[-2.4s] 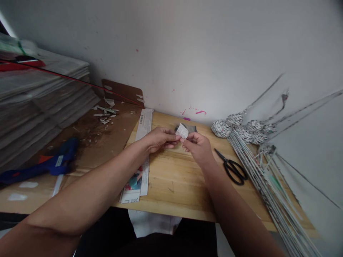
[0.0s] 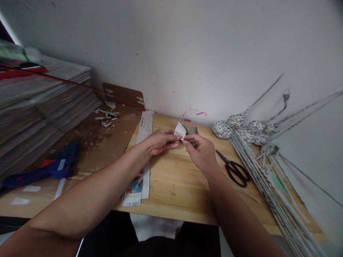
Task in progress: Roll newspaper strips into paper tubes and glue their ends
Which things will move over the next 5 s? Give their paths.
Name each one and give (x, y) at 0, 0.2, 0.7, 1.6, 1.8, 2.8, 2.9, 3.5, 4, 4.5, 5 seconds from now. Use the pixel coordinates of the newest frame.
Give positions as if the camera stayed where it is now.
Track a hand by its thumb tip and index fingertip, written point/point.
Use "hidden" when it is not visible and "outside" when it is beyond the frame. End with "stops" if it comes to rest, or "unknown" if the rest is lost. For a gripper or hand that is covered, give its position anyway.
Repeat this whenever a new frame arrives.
newspaper strip rolled into a thin tube: (182, 138) (181, 138) (180, 141) (181, 135) (181, 135) (179, 139) (180, 140) (184, 142) (176, 130) stops
left hand: (181, 138)/(181, 136) (179, 141)/(180, 136) (176, 142)/(177, 137) (186, 138)/(185, 138) (187, 137)/(184, 137) (181, 133)/(181, 133) (180, 132)/(180, 132) (177, 127)/(175, 128) (171, 118)/(169, 119) (171, 120)/(169, 122) (170, 120)/(170, 122)
right hand: (185, 141)/(182, 140) (184, 142)/(182, 141) (181, 145)/(180, 142) (185, 141)/(181, 139) (183, 142)/(180, 142) (182, 143)/(178, 151) (186, 139)/(181, 148) (183, 124)/(187, 131) (175, 133)/(175, 134) (173, 134)/(174, 135) (175, 134)/(174, 138)

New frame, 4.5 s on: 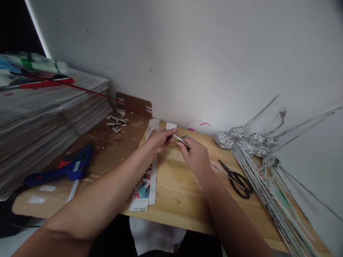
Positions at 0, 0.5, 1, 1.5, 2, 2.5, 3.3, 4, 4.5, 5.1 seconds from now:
right hand: (180, 143)/(180, 144) (181, 143)/(180, 146) (182, 144)/(181, 151) (180, 144)/(180, 147) (182, 144)/(180, 147) (180, 144)/(179, 149) (180, 144)/(181, 149) (181, 143)/(181, 150) (179, 144)/(181, 147) (179, 144)/(180, 146)

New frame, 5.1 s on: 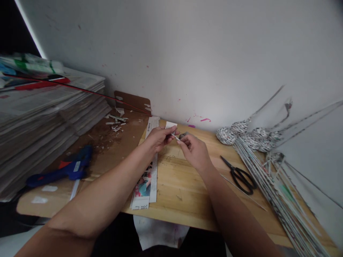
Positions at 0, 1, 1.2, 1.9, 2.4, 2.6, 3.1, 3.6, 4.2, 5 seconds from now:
newspaper strip rolled into a thin tube: (179, 141) (180, 136) (180, 134) outside outside outside outside outside outside outside
blue hot glue gun: (74, 168) (74, 168) (74, 168) (74, 168) (71, 168) (73, 167) (80, 154) (104, 146) (128, 168) (167, 183)
left hand: (176, 127)/(176, 129) (178, 129)/(180, 128) (180, 126)/(181, 125) (60, 249)/(59, 242) outside outside outside outside outside/(71, 250) (96, 231)/(92, 229)
right hand: (179, 141)/(181, 143) (183, 138)/(183, 145) (184, 138)/(183, 143) (110, 200)/(105, 196) (72, 180)/(79, 165) (42, 190)/(81, 154) (61, 172)/(61, 166) (97, 150)/(97, 152) (130, 212)/(148, 183) (165, 221)/(166, 200)

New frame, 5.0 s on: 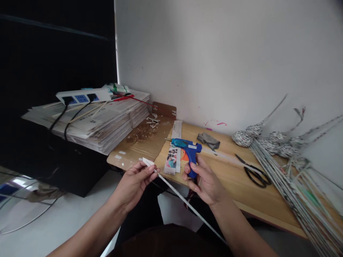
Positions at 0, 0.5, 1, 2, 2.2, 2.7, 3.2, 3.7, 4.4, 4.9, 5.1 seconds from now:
newspaper strip rolled into a thin tube: (183, 199) (178, 194) (178, 197) (181, 199) (180, 199) (179, 199) (178, 199) (177, 200) (174, 200) stops
blue hot glue gun: (190, 151) (193, 156) (193, 159) (188, 165) (190, 166) (190, 168) (188, 168) (186, 172) (184, 172) (186, 170) (190, 168)
left hand: (154, 167)/(152, 166) (150, 162)/(148, 160) (158, 159)/(156, 157) (160, 163)/(160, 158) (159, 163)/(158, 158) (157, 163)/(153, 162) (157, 165)/(157, 161) (153, 167)/(154, 162) (155, 167)/(154, 163) stops
right hand: (190, 164)/(190, 159) (190, 167)/(191, 169) (189, 172)/(189, 171) (184, 180)/(184, 170) (186, 180)/(185, 173) (185, 182)/(184, 176) (185, 181)/(184, 173) (189, 181)/(186, 168) (185, 182)/(182, 170) (186, 180)/(182, 169) (188, 179)/(185, 171)

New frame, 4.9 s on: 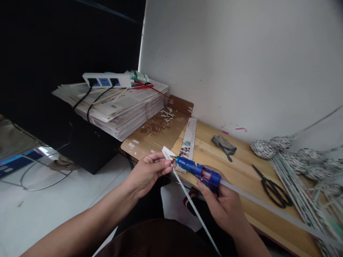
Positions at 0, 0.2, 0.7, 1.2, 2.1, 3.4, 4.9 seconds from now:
newspaper strip rolled into a thin tube: (190, 201) (189, 199) (187, 195) (186, 194) (186, 196) (185, 195) (184, 194)
right hand: (202, 184)/(199, 171) (204, 183)/(201, 173) (201, 185)/(194, 179) (201, 186)/(192, 184) (203, 187)/(194, 186) unknown

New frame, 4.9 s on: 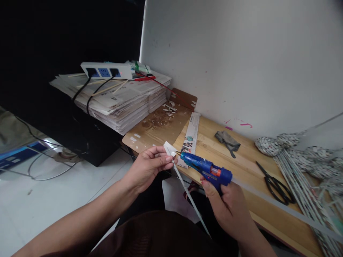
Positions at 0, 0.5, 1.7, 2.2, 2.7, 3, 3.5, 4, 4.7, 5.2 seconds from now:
newspaper strip rolled into a thin tube: (186, 190) (187, 190) (169, 189) (172, 185) (176, 164) (183, 165) (184, 169) (181, 168) (179, 172) (176, 174)
blue hot glue gun: (210, 171) (208, 173) (168, 131) (160, 127) (164, 130) stops
left hand: (172, 157)/(168, 154) (172, 157)/(169, 154) (150, 158)/(147, 155) (152, 153)/(149, 150) (169, 156)/(167, 153) (178, 160)/(177, 156) (180, 165)/(177, 161) (177, 163)/(174, 161) (175, 170)/(173, 167) (174, 175)/(174, 172)
right hand: (204, 184)/(199, 182) (204, 184)/(199, 177) (166, 131)/(166, 134) (163, 123)/(158, 129) (172, 166)/(173, 162) (185, 170)/(182, 169) (188, 172)/(184, 176) (184, 172)/(180, 176) (186, 175)/(179, 184) (178, 175)/(174, 179)

